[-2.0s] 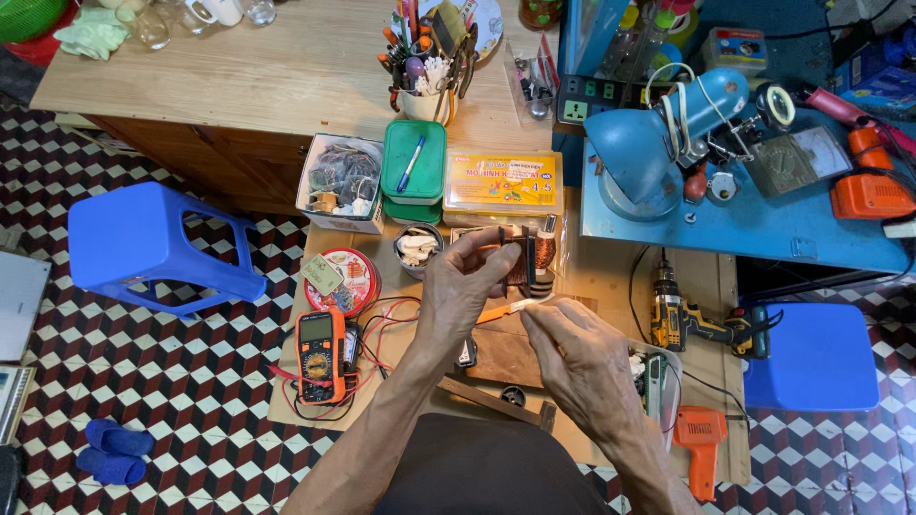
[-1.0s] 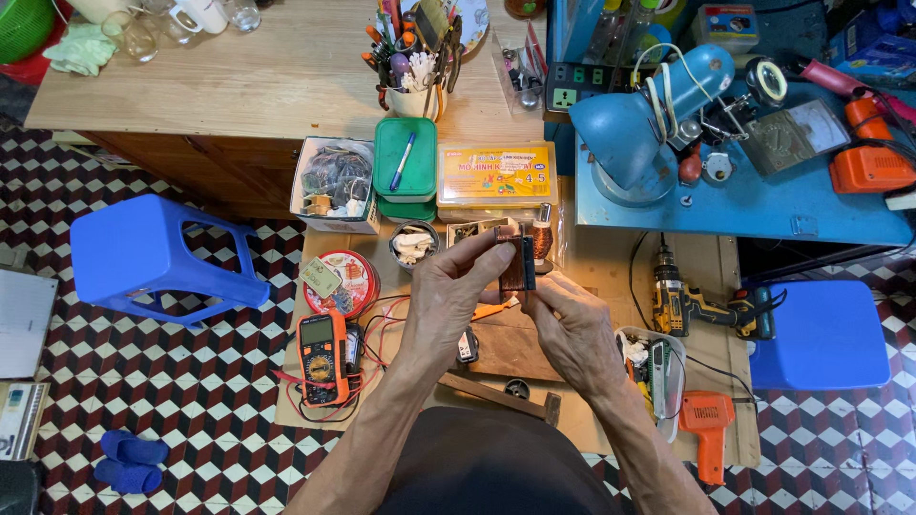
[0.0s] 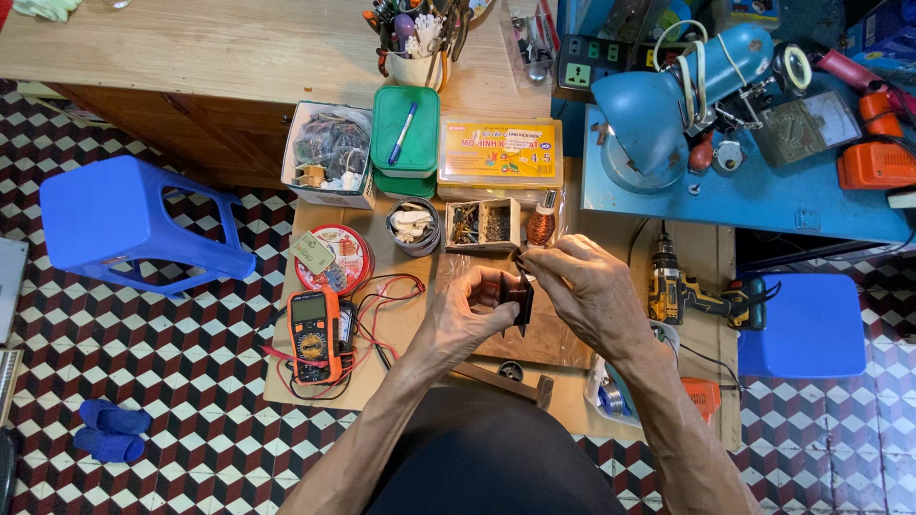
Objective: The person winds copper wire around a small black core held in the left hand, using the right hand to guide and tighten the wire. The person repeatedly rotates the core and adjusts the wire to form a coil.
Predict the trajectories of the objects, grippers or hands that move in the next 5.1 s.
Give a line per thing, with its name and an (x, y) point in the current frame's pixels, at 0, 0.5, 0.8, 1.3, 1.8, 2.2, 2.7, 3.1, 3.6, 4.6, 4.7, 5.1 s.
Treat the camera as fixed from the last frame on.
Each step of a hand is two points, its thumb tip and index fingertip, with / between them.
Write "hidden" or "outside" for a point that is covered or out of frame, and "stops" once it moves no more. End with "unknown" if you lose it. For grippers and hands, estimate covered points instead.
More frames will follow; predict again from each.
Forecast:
small black core wound with copper wire: (515, 299) (510, 294) (503, 292) (510, 292) (516, 291) (520, 293) (528, 260) (550, 260) (531, 248) (524, 256) stops
left hand: (516, 309)/(513, 286) (513, 303)/(507, 285) (511, 300)/(500, 279) (517, 303)/(507, 280) (523, 306)/(514, 281) (526, 307)/(516, 284) (515, 257)/(515, 256) (530, 248)/(539, 253) (516, 223)/(525, 237) (509, 230)/(521, 248) (512, 232)/(524, 249) (513, 238)/(526, 254)
right hand: (530, 268)/(527, 254) (531, 287)/(529, 275) (535, 297)/(531, 284) (540, 291)/(538, 279) (543, 280)/(544, 271) (536, 284)/(538, 273) (559, 271)/(562, 250) (565, 268)/(565, 253) (539, 258)/(538, 247) (525, 262)/(523, 249) stops

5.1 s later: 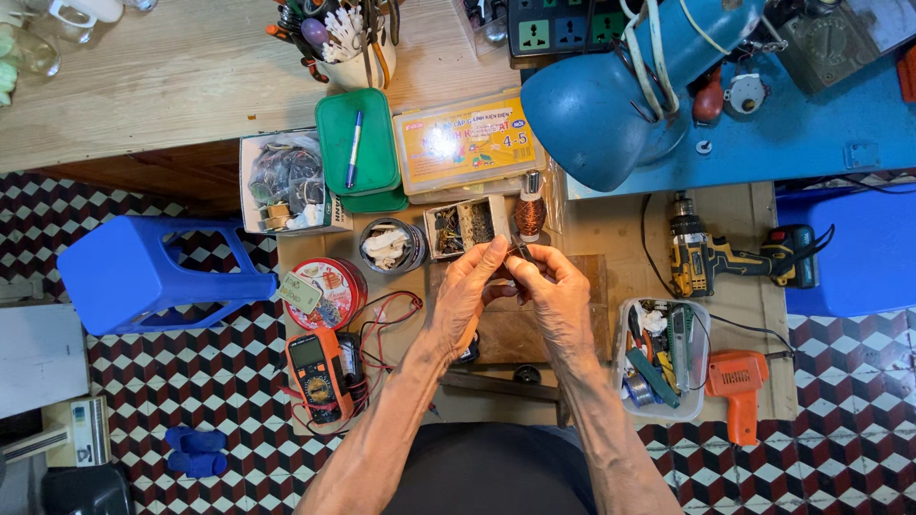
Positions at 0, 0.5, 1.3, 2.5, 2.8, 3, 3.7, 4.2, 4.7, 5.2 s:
small black core wound with copper wire: (515, 265) (513, 263) (514, 268) (505, 274) (519, 284) (513, 275) (552, 266) (558, 282) (536, 287) (519, 285)
left hand: (494, 246)/(515, 255) (486, 239)/(508, 254) (490, 251)/(511, 260) (481, 250)/(502, 263) (493, 254)/(509, 281) (490, 249)/(504, 271) (487, 255)/(515, 261) (525, 272)/(531, 264) (518, 263)/(520, 268) (502, 256)/(503, 261)
right hand: (513, 261)/(513, 253) (518, 270)/(515, 256) (521, 269)/(522, 263) (521, 312)/(515, 266) (535, 315)/(525, 272) (538, 308)/(523, 271) (554, 282)/(558, 267) (575, 291)/(567, 283) (550, 294)/(540, 288) (533, 302)/(528, 278)

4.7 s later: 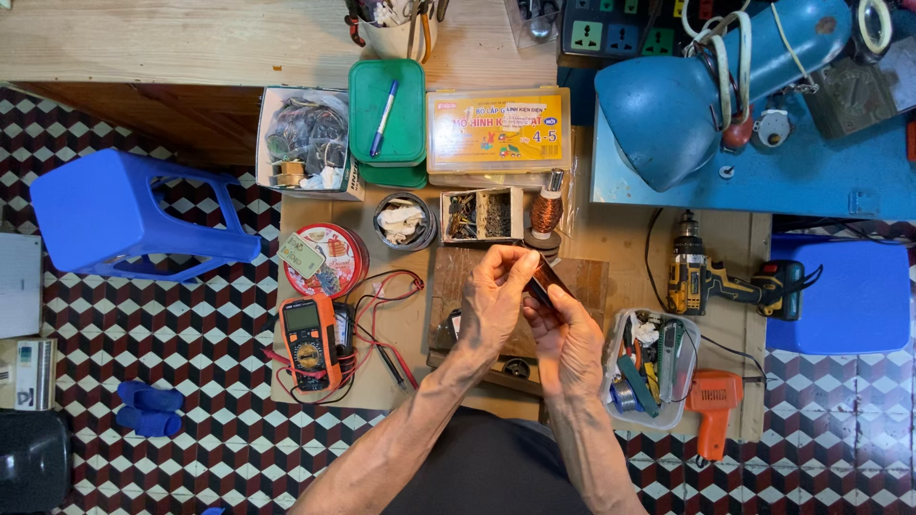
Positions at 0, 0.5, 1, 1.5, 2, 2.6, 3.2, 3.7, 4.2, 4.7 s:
small black core wound with copper wire: (544, 283) (528, 279) (520, 290) (522, 297) (524, 291) (521, 299) (516, 296) (512, 303) (513, 309) (513, 293)
left hand: (531, 257)/(531, 263) (516, 248)/(514, 254) (513, 261)/(509, 268) (516, 268)/(513, 272) (512, 263)/(509, 268) (514, 270)/(513, 274) (504, 264)/(504, 267) (510, 272)/(507, 276) (512, 277)/(508, 278) (502, 262)/(500, 267)
right hand: (557, 293)/(547, 285) (541, 297)/(537, 274) (531, 297)/(530, 282) (529, 293)/(526, 287) (538, 297)/(531, 282) (530, 293)/(526, 286) (524, 304)/(522, 285) (516, 308)/(517, 291) (515, 297)/(518, 295) (527, 299)/(521, 287)

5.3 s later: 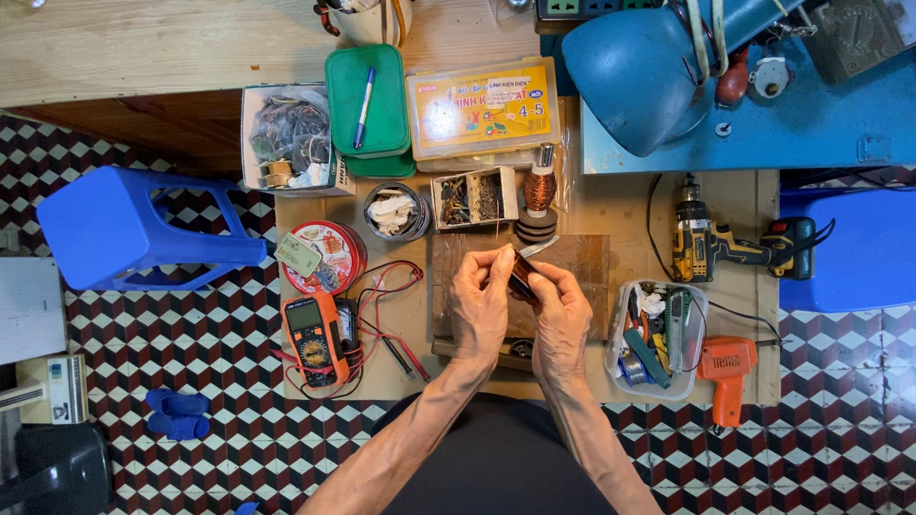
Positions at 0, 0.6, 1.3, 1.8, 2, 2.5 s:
small black core wound with copper wire: (522, 279) (515, 278) (511, 273) (503, 266) (499, 264) (514, 264)
left hand: (506, 253)/(508, 259) (500, 248)/(500, 255) (495, 240)/(498, 243) (485, 239)/(487, 240) (482, 238)/(483, 242) (486, 232)/(488, 236)
right hand: (537, 277)/(532, 265) (525, 279)/(524, 268) (524, 280)/(520, 270) (502, 290)/(517, 257) (500, 293)/(499, 259) (509, 276)/(520, 245)

